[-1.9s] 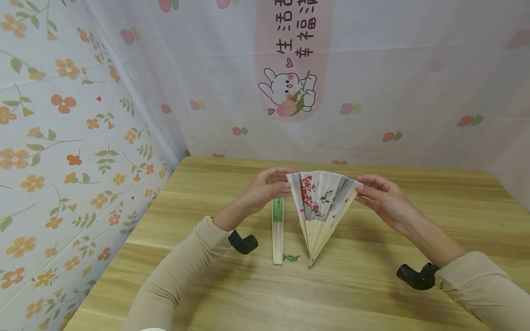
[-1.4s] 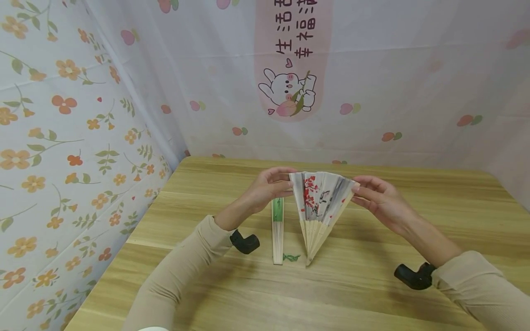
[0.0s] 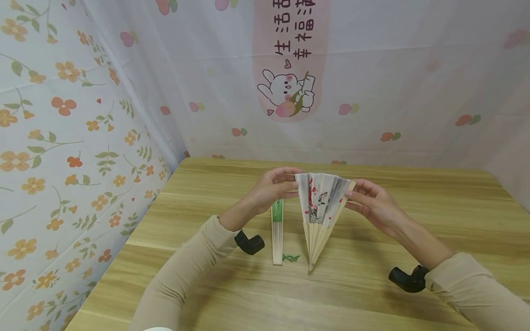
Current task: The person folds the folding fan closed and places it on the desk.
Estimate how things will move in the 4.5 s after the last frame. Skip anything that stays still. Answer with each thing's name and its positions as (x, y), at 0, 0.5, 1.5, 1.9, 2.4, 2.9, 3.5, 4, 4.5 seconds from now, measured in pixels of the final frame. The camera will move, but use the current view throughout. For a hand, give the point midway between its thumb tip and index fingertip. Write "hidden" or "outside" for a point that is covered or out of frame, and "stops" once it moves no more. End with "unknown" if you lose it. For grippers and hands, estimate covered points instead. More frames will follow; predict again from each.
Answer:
left hand: (303, 179) (303, 179) (305, 180) (309, 182) (309, 182) (309, 183) (311, 182) stops
right hand: (350, 190) (348, 190) (344, 190) (344, 190) (341, 190) (337, 190) (333, 189) stops

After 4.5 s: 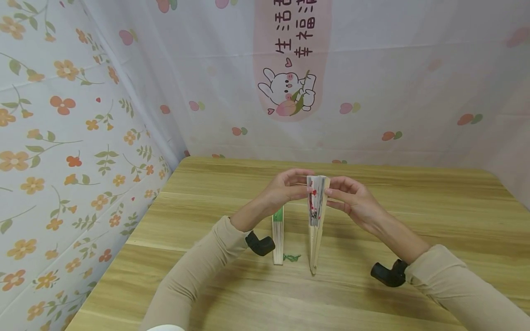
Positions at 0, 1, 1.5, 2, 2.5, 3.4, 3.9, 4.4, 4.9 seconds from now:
white folding fan with red blossoms: (316, 215) (317, 215) (317, 214) (318, 215) (318, 215) (318, 215) (319, 218) (325, 218) (334, 216)
left hand: (316, 182) (316, 182) (318, 181) (320, 181) (321, 181) (323, 181) (324, 181) (328, 182) (337, 179)
right hand: (331, 187) (332, 188) (332, 188) (333, 188) (333, 189) (332, 188) (335, 187) (339, 186) (346, 182)

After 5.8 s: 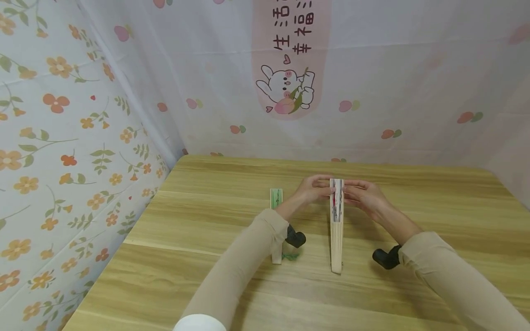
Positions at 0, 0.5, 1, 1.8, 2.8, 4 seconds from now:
left hand: (338, 183) (335, 189) (333, 194) (331, 194) (330, 195) (321, 191)
right hand: (347, 185) (343, 190) stops

